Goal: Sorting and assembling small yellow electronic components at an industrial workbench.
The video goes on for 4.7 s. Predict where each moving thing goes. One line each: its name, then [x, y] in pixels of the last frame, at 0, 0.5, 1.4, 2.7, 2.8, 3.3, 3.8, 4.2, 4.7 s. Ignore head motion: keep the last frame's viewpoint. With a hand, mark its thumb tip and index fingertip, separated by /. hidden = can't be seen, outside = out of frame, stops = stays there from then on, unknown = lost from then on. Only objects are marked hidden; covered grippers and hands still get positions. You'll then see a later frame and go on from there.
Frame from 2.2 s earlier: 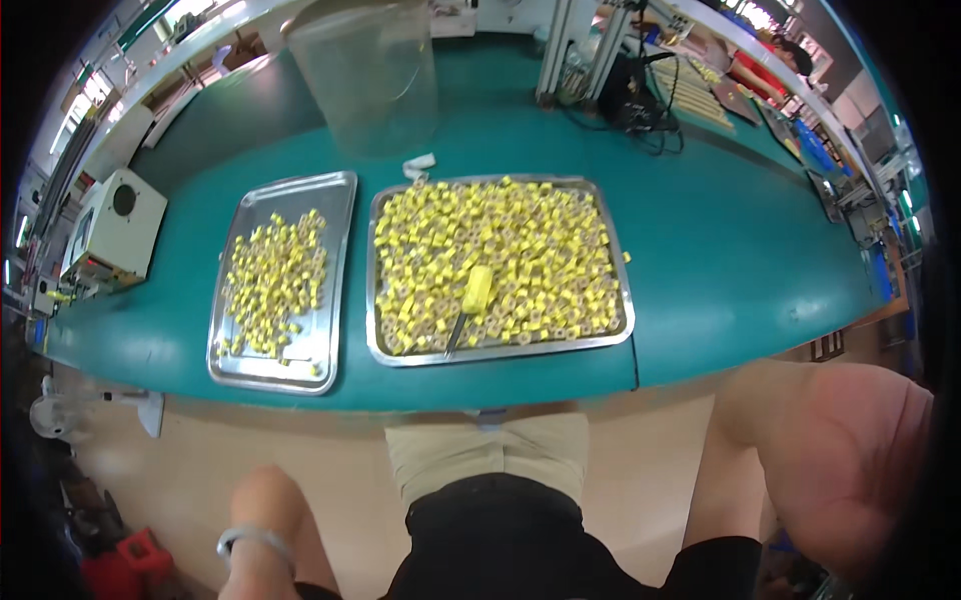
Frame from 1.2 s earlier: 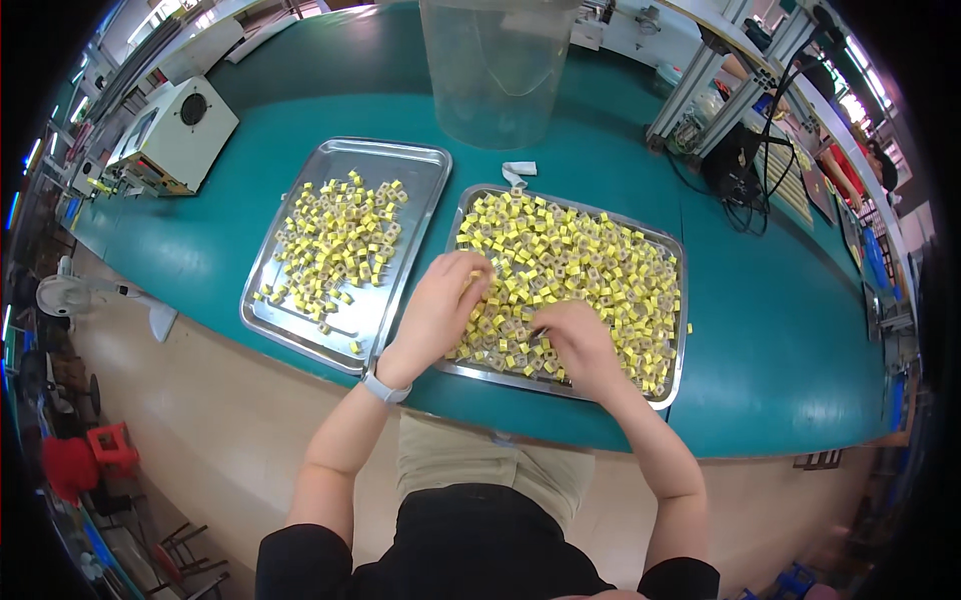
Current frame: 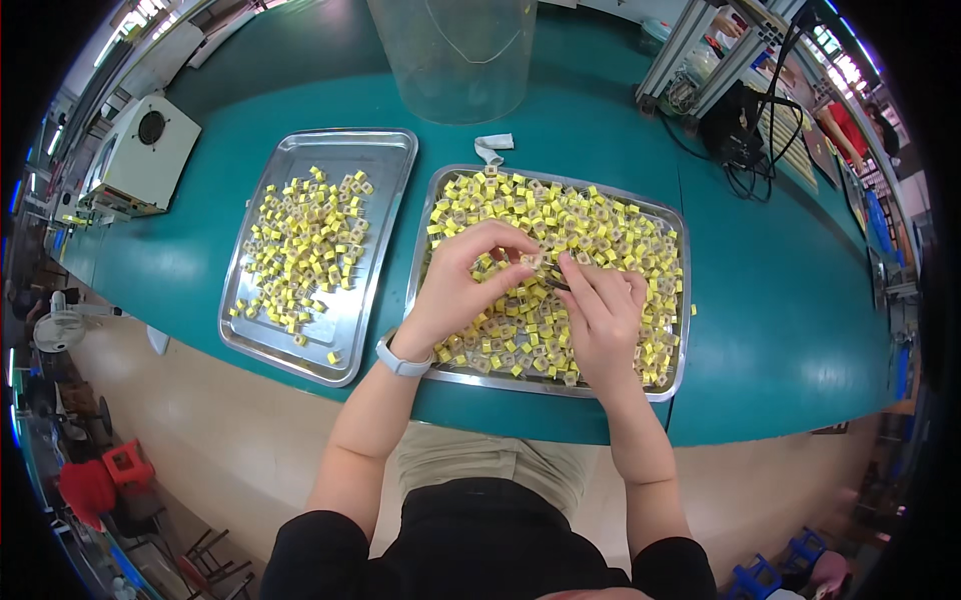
small snips with black blades and yellow handle: [562, 279] [557, 282] [552, 286] [579, 280] [581, 279] [582, 281] [560, 285] [552, 290] [552, 291]
small yellow component: hidden hidden hidden hidden hidden [535, 275] [514, 253] [521, 268] [522, 268]
left hand: [527, 273]/[531, 252] [535, 272]/[542, 258] [520, 250]/[536, 268] [492, 227]/[494, 252] [515, 263]/[504, 262] [534, 293]/[526, 280] [516, 265]/[518, 248] [522, 279]/[522, 261] [529, 281]/[525, 266]
right hand: [565, 293]/[566, 255] [560, 295]/[561, 259] [554, 298]/[552, 268] [567, 287]/[573, 257] [569, 284]/[574, 255] [567, 286]/[575, 254] [555, 294]/[555, 263] [553, 301]/[550, 272] [552, 301]/[550, 274]

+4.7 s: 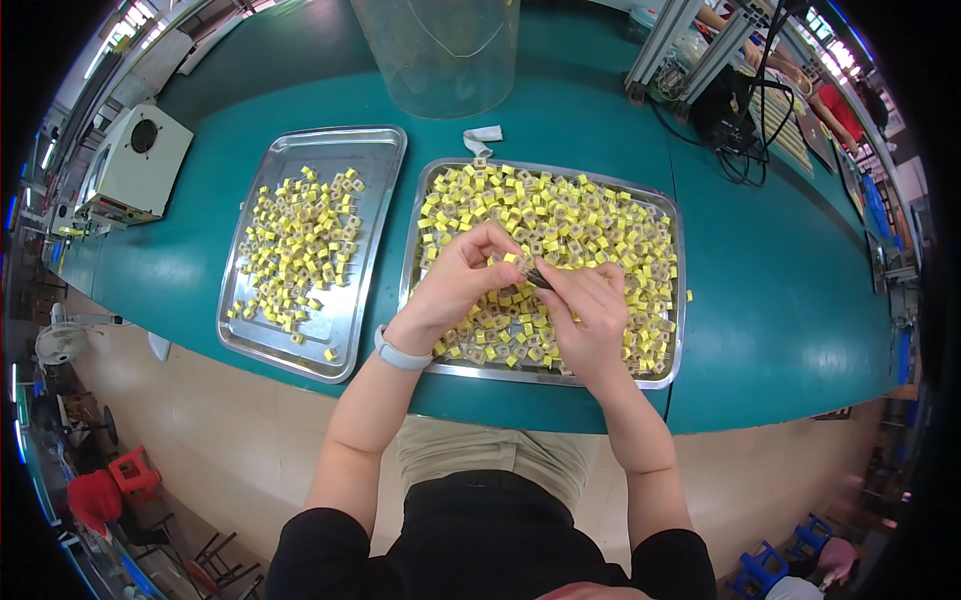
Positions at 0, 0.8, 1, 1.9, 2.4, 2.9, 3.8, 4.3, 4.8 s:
small snips with black blades and yellow handle: [542, 280] [537, 285] [534, 286] [572, 269] [571, 269] [562, 278] [544, 277] [556, 275] [547, 275]
small yellow component: hidden hidden hidden hidden [497, 249] [533, 275] [515, 265] [517, 244] [523, 254]
left hand: [520, 272]/[515, 257] [498, 232]/[508, 275] [497, 232]/[511, 278] [497, 266]/[485, 255] [495, 263]/[486, 250] [529, 277]/[536, 268] [503, 247]/[528, 264] [506, 242]/[522, 241] [523, 264]/[520, 245]
right hand: [544, 292]/[540, 263] [532, 296]/[531, 262] [534, 297]/[530, 264] [556, 281]/[563, 245] [555, 283]/[562, 245] [550, 288]/[551, 250] [544, 292]/[541, 255] stops

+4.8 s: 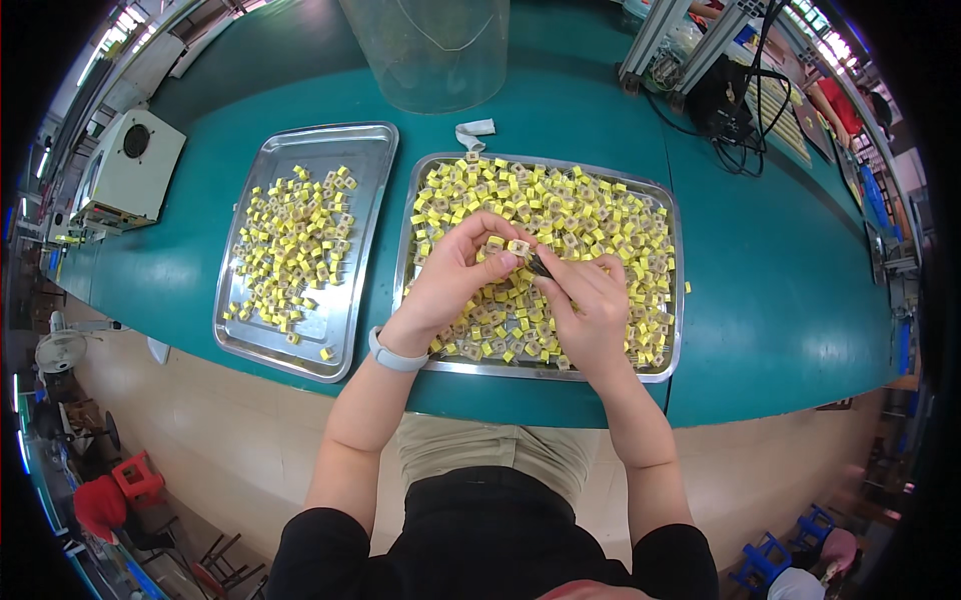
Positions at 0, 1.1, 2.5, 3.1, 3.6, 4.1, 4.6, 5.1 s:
small snips with black blades and yellow handle: [542, 268] [545, 267] [568, 259] [553, 275] [551, 276] [551, 277] [534, 279] [534, 279]
small yellow component: hidden hidden hidden [501, 238] [512, 253] [509, 256] [506, 268] [512, 266]
left hand: [518, 258]/[514, 239] [515, 253]/[515, 238] [518, 287]/[522, 271] [501, 247]/[507, 230] [517, 268]/[513, 245] [501, 252]/[512, 243] [499, 245]/[513, 260] [502, 245]/[514, 259]
right hand: [542, 282]/[540, 251] [543, 279]/[542, 250] [555, 270]/[563, 237] [539, 284]/[545, 247] [537, 288]/[540, 250] [537, 287]/[540, 252] [532, 291]/[529, 260] [535, 292]/[529, 261]

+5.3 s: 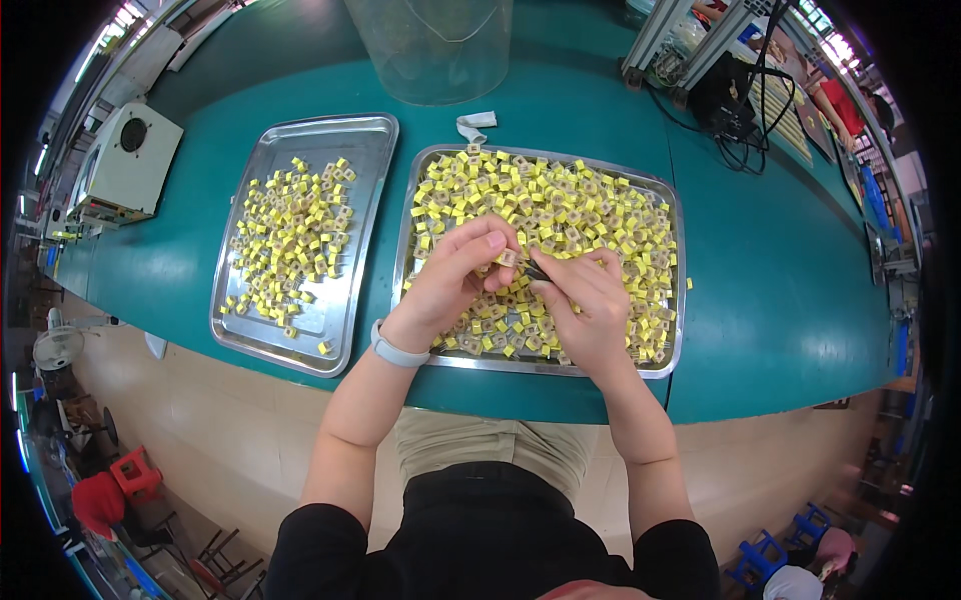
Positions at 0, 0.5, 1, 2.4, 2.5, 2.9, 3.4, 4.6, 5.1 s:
small snips with black blades and yellow handle: [539, 271] [561, 268] [597, 254] [544, 272] [544, 272] [542, 272] [530, 277] [571, 261] [572, 258]
small yellow component: hidden hidden hidden [528, 249] [527, 249] [499, 259] [502, 268] [500, 249] hidden
left hand: [500, 236]/[513, 252] [485, 223]/[515, 245] [528, 248]/[521, 241] [523, 246]/[519, 246] [524, 249]/[520, 248] [498, 224]/[506, 251] [505, 231]/[511, 261] [489, 219]/[509, 237] [532, 310]/[529, 299]
right hand: [538, 287]/[533, 253] [551, 279]/[554, 247] [582, 264]/[597, 227] [538, 284]/[538, 248] [538, 285]/[537, 250] [536, 288]/[533, 253] [531, 291]/[527, 262] [556, 274]/[562, 240] [559, 271]/[567, 236]

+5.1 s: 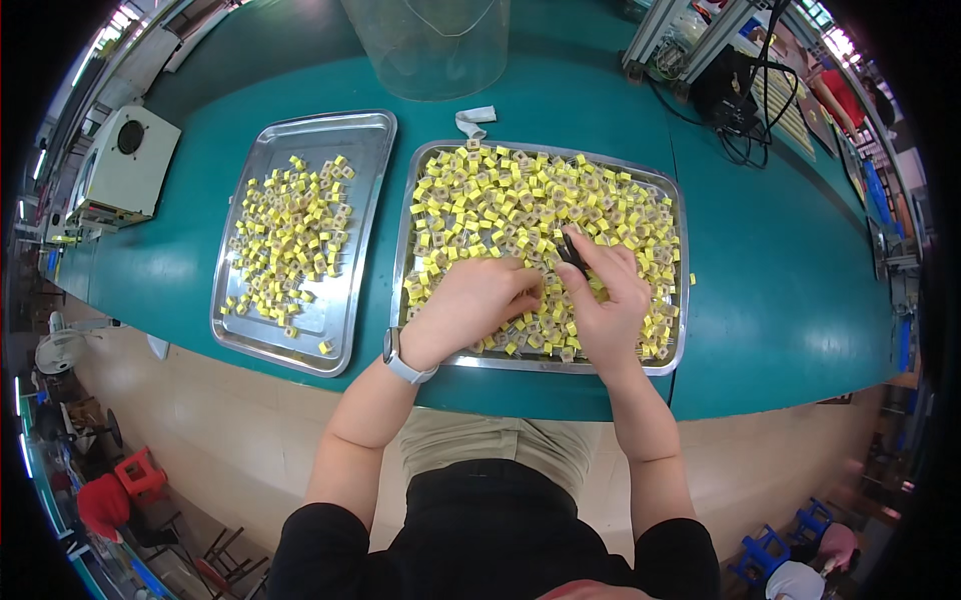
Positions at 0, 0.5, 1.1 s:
small snips with black blades and yellow handle: [574, 255] [558, 264] [548, 270]
left hand: [533, 307]/[530, 296] [529, 245]/[526, 249] [525, 251]/[514, 243]
right hand: [561, 267]/[568, 232] [545, 276]/[551, 239] [537, 282]/[539, 248]

